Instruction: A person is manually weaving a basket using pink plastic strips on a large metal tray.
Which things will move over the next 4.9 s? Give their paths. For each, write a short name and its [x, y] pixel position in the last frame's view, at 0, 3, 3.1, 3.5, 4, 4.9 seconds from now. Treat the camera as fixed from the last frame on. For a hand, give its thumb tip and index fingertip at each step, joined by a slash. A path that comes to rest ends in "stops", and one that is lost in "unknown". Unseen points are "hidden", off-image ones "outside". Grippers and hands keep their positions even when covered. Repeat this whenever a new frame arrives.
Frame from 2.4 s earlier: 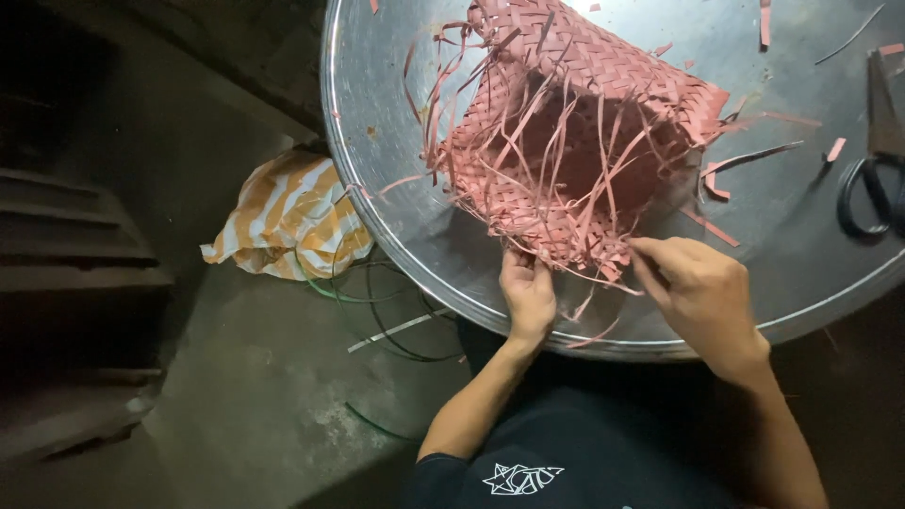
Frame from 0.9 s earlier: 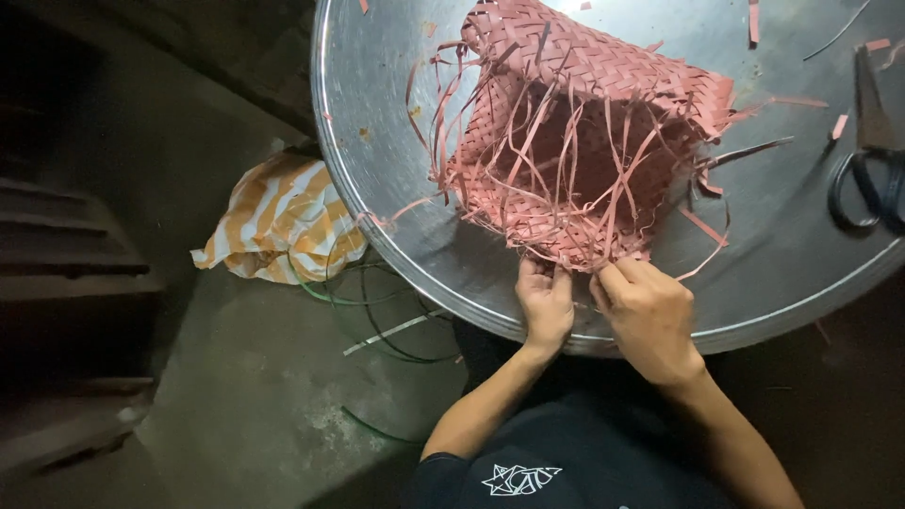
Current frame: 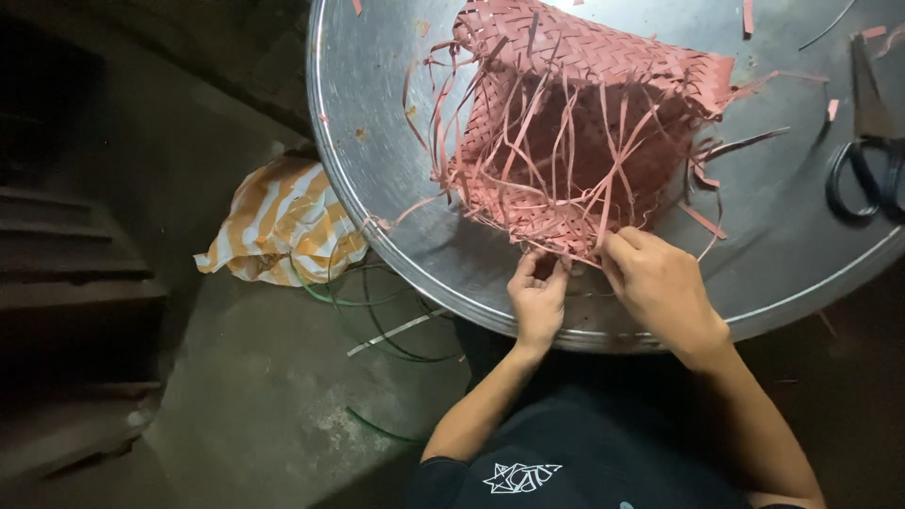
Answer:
flat pink plastic strip: hidden outside outside outside outside [752, 312]
left hand: [569, 256]/[560, 249] [589, 445]/[572, 389] [553, 410]/[531, 361] [415, 387]/[393, 355] [376, 377]/[361, 354] [711, 305]/[721, 269]
right hand: [603, 257]/[609, 257] [646, 377]/[659, 355] [751, 346]/[794, 273] outside outside [714, 308]/[728, 291]

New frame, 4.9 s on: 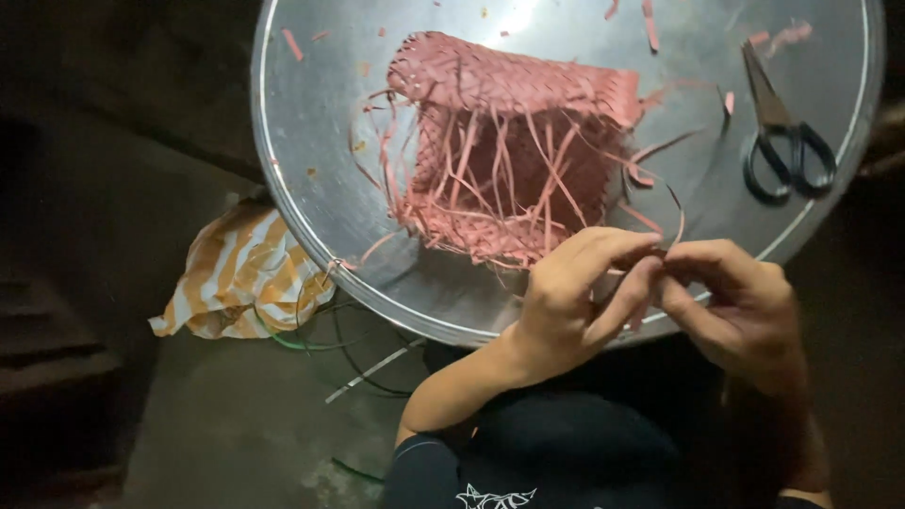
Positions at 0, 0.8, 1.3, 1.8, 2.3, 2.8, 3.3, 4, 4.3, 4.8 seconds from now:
pink woven basket: [512, 148] [512, 148] [512, 148] [512, 148] [512, 148] [512, 148] [503, 142] [524, 174] [518, 168] [523, 166]
flat pink plastic strip: [658, 259] [658, 320] [669, 303] [740, 399] [680, 221] stops
thin pink plastic strip: hidden hidden hidden [382, 257] [528, 293] [610, 318] [665, 312] [625, 277] [650, 298] [630, 320]
left hand: [646, 274]/[648, 239] [645, 321]/[643, 318] [646, 299]/[648, 303] [334, 261]/[341, 257] [510, 290]/[516, 293] [597, 305]/[598, 293] [562, 172]/[589, 96] [453, 274]/[494, 234] [453, 323]/[453, 308] [501, 302]/[493, 275]
right hand: [654, 281]/[663, 263] [646, 322]/[654, 316] [661, 310]/[660, 309] [801, 432]/[802, 437] [651, 298]/[656, 272] [629, 329]/[625, 317] [674, 323]/[673, 318] [628, 296]/[627, 276] [652, 298]/[638, 277] [585, 303]/[588, 282]

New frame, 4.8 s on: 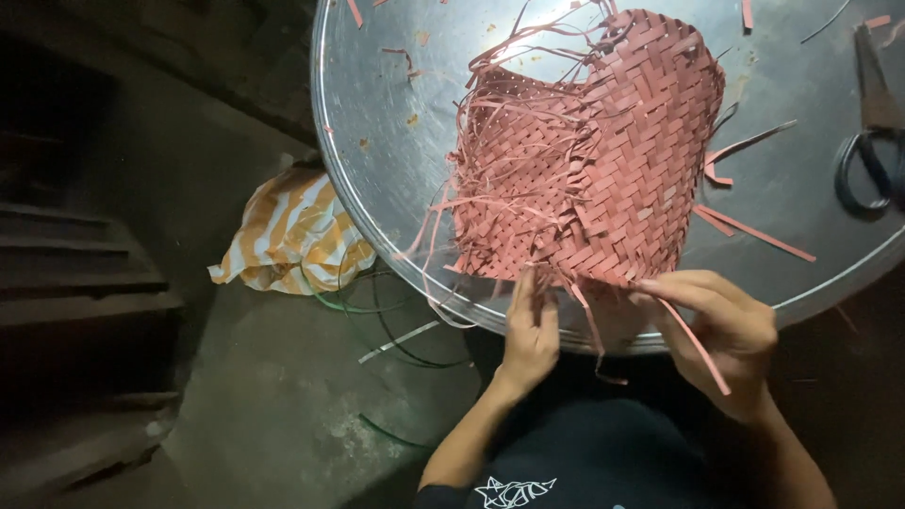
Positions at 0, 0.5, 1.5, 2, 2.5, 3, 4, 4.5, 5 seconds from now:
thin pink plastic strip: [686, 332] [619, 309] [594, 292] [598, 282] [603, 276] [601, 270] [585, 288] [572, 288] [586, 284]
left hand: [547, 296]/[542, 268] [542, 269]/[538, 259] [528, 263]/[517, 243] [540, 267]/[536, 261] [497, 277]/[495, 277] [536, 284]/[528, 272] [563, 297]/[555, 301] [557, 291]/[563, 278] [588, 287]/[590, 283]
right hand: [639, 308]/[644, 288] [590, 284]/[579, 272] [565, 266]/[560, 262] [560, 261]/[556, 259] [567, 258]/[562, 257] [564, 252]/[557, 246] [563, 278]/[553, 262] [577, 291]/[571, 282] [590, 291]/[583, 273]

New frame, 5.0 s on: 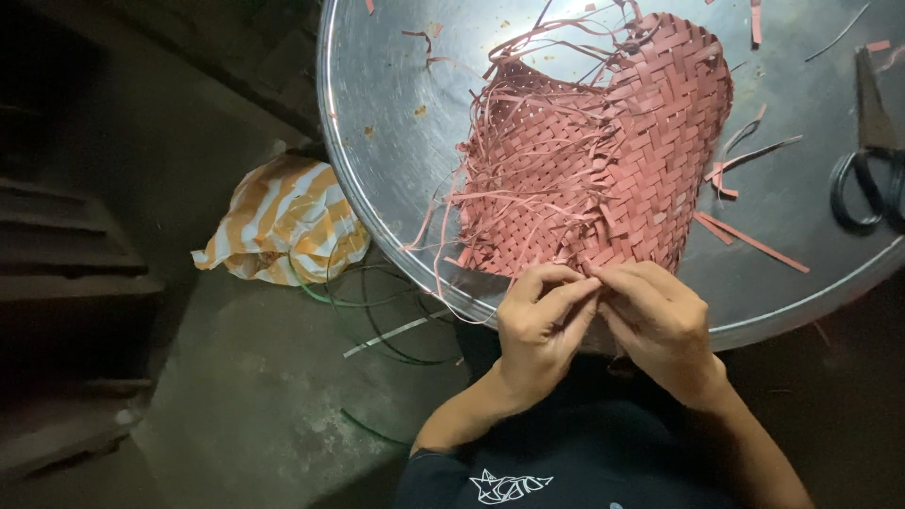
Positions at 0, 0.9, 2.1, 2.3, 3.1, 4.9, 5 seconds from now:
pink woven basket: [594, 156] [603, 167] [606, 164] [607, 165] [603, 159] [607, 134] [617, 120]
left hand: [597, 286]/[599, 281] [609, 266]/[621, 266] [617, 279]/[621, 266] [625, 283]/[618, 277] [593, 281]/[570, 295] [582, 207]/[574, 174] [579, 203]/[584, 167]
right hand: [596, 290]/[591, 271] [629, 271]/[638, 273] [640, 271]/[634, 272] [633, 272]/[627, 274] [646, 268]/[644, 270] unknown

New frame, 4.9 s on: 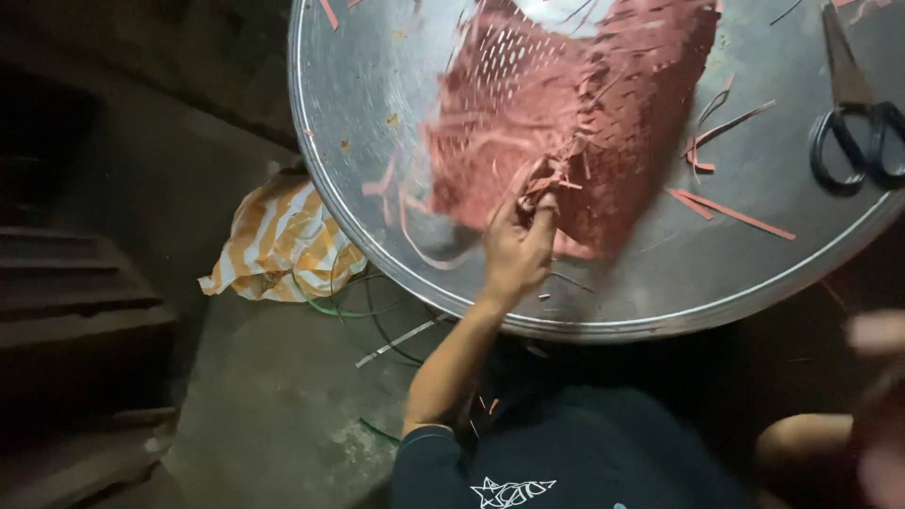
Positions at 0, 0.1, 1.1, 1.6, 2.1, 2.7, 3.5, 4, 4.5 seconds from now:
pink woven basket: [566, 120] [573, 105] [602, 88] [597, 124] [596, 114] [602, 137] [610, 134] [612, 118] [615, 121]
left hand: [550, 196]/[539, 163] [546, 193]/[547, 156] [484, 240]/[502, 220] [488, 263]/[503, 228] [490, 256]/[471, 196] [497, 160]/[498, 151] [469, 156]/[479, 146] [493, 102]/[514, 85] [468, 131]/[493, 108]

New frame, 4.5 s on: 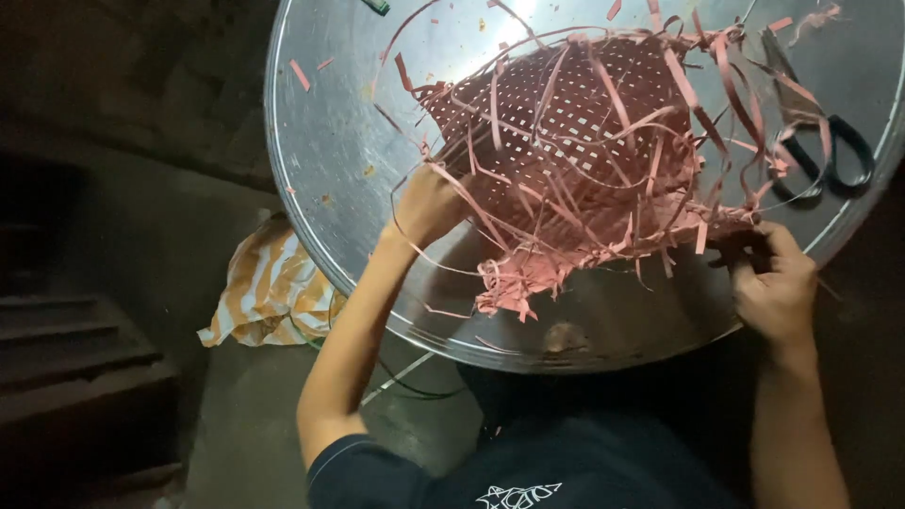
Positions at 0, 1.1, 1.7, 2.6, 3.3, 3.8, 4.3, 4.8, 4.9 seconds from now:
pink woven basket: [580, 167] [558, 154] [497, 171] [527, 176] [525, 176] [538, 178] [570, 162] [587, 156] [586, 157]
flat pink plastic strip: hidden [709, 230] [709, 230] [705, 220] [735, 230] [767, 238] [790, 245] stops
left hand: [441, 187]/[463, 166] [511, 276]/[478, 248] [462, 285]/[441, 254] [445, 277]/[451, 269] [442, 278]/[446, 262] [459, 279]/[455, 259] [495, 271]/[469, 244] [548, 289]/[524, 230] [571, 280]/[547, 229]
right hand: [728, 249]/[733, 233] [510, 342]/[508, 323] [704, 330]/[704, 299] [715, 242]/[731, 240] [757, 260]/[744, 255] [755, 267]/[757, 248] [746, 292]/[779, 248] [740, 293]/[769, 252] [750, 295]/[768, 256]

